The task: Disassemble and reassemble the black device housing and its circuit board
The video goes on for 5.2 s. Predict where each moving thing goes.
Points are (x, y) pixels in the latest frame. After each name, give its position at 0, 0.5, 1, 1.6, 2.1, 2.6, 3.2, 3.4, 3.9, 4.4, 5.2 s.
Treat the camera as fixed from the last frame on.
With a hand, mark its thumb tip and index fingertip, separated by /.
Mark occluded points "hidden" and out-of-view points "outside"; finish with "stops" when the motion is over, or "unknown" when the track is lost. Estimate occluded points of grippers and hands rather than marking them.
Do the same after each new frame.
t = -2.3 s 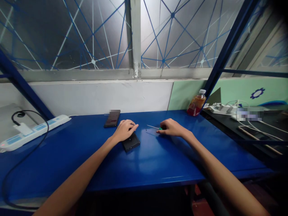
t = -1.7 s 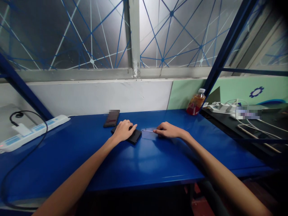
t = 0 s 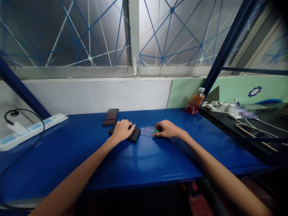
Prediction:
left hand: (135, 125)/(131, 130) (135, 125)/(131, 129) (135, 125)/(132, 129) (138, 128)/(138, 130) (137, 127)/(140, 129) stops
right hand: (153, 136)/(160, 134) (153, 128)/(158, 130) (153, 134)/(157, 131) (153, 133)/(158, 131) (153, 128)/(158, 131) (154, 135)/(157, 131) (153, 133)/(157, 130) (153, 131)/(157, 131) (153, 133)/(160, 132) (153, 129)/(161, 133) (153, 130)/(159, 130)

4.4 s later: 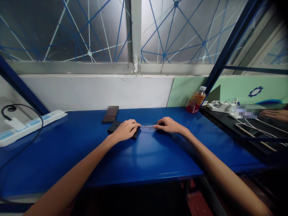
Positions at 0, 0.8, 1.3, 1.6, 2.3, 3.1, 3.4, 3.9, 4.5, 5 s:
green-handled screwdriver: (157, 126) (157, 127) (157, 126) (157, 126) (162, 121) (155, 133) (155, 133) (155, 133) (155, 133) (155, 131)
left hand: (137, 127)/(142, 127) (137, 127)/(142, 127) (137, 126)/(143, 126) (140, 129)/(145, 129) (145, 135)/(146, 122) (142, 143)/(142, 125) (142, 143)/(142, 126) (143, 142)/(142, 125) stops
right hand: (154, 127)/(161, 131) (153, 128)/(159, 129) (155, 130)/(160, 126) (156, 130)/(160, 126) (159, 124)/(165, 123) (152, 137)/(160, 136) (153, 137)/(160, 136) (154, 136)/(160, 137) (153, 139)/(159, 135) (152, 131)/(159, 135)

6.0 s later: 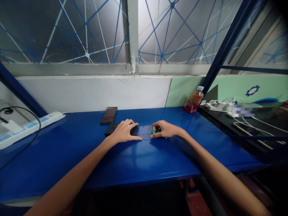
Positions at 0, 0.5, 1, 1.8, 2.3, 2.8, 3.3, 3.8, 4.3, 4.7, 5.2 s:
green-handled screwdriver: (153, 132) (153, 131) (153, 131) (153, 132) (153, 131) (153, 131) (154, 132) (154, 131) (154, 130) (155, 130) (158, 124)
left hand: (142, 140)/(139, 125) (142, 140)/(139, 124) (142, 140)/(139, 125) (142, 140)/(140, 125) (142, 139)/(140, 125) (142, 140)/(139, 125) (142, 140)/(139, 125) (142, 139)/(139, 124) (139, 140)/(139, 123) (137, 138)/(141, 128) (141, 128)/(142, 129)
right hand: (151, 138)/(156, 133) (152, 136)/(159, 134) (151, 131)/(158, 134) (151, 135)/(158, 135) (150, 132)/(157, 134) (151, 132)/(155, 132) (152, 137)/(156, 133) (151, 136)/(158, 135) (151, 133)/(157, 134) (153, 135)/(158, 134) (156, 128)/(161, 128)

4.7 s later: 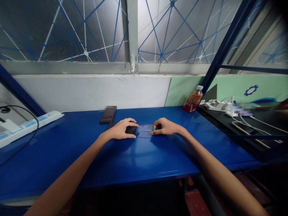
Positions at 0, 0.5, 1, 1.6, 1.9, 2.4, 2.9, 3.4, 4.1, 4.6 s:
black device housing cover: (122, 129) (119, 130) (122, 130) (123, 129) (125, 126) (120, 121) (125, 122) (127, 120) (128, 117) (129, 117)
green circuit board on tray: hidden hidden hidden hidden hidden hidden (117, 123) (117, 121) (118, 117) (121, 115)
green-handled screwdriver: (154, 130) (157, 124) (158, 122) (159, 123) (159, 123) (159, 123) (159, 124) (158, 124) stops
left hand: (137, 137)/(140, 128) (140, 127)/(141, 128) (132, 136)/(136, 122) (128, 137)/(134, 123) (131, 131)/(132, 120) (121, 113)/(127, 116) (122, 117)/(122, 116) (122, 118)/(120, 115) (123, 115)/(120, 112) (125, 111)/(121, 109)
right hand: (152, 134)/(157, 133) (155, 127)/(160, 128) (156, 125)/(162, 126) (156, 126)/(162, 127) (156, 126)/(163, 127) (156, 126)/(163, 127) (156, 126)/(162, 127) (156, 127)/(161, 128) stops

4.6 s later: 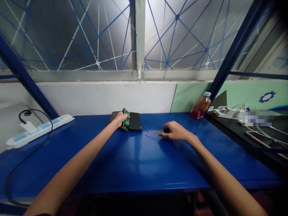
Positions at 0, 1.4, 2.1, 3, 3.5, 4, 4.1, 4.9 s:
green circuit board on tray: (126, 119) (143, 147) stops
green-handled screwdriver: (162, 131) (159, 118) (154, 120) (153, 121) stops
left hand: (131, 116)/(127, 113) (146, 156)/(150, 135) (151, 143)/(151, 137) (147, 139)/(152, 137) (148, 140)/(152, 137) (149, 138)/(153, 136) (150, 136)/(154, 135) (151, 134)/(153, 135)
right hand: (160, 134)/(166, 135) (159, 121)/(161, 118) (149, 118)/(157, 122) (148, 120)/(159, 123) (148, 120)/(157, 123) (150, 121)/(155, 123) (150, 122)/(155, 123) (146, 126)/(148, 125)

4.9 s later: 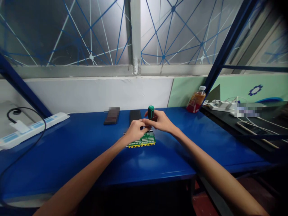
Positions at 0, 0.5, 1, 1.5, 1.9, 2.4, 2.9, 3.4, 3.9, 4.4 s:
right hand: (144, 121)/(146, 119) (144, 121)/(146, 120) (144, 123)/(145, 116) (144, 125)/(144, 119) (144, 126)/(144, 121) (145, 123)/(146, 124) (145, 121)/(147, 125) (145, 123)/(146, 124) (144, 122)/(149, 125) (144, 121)/(148, 125)

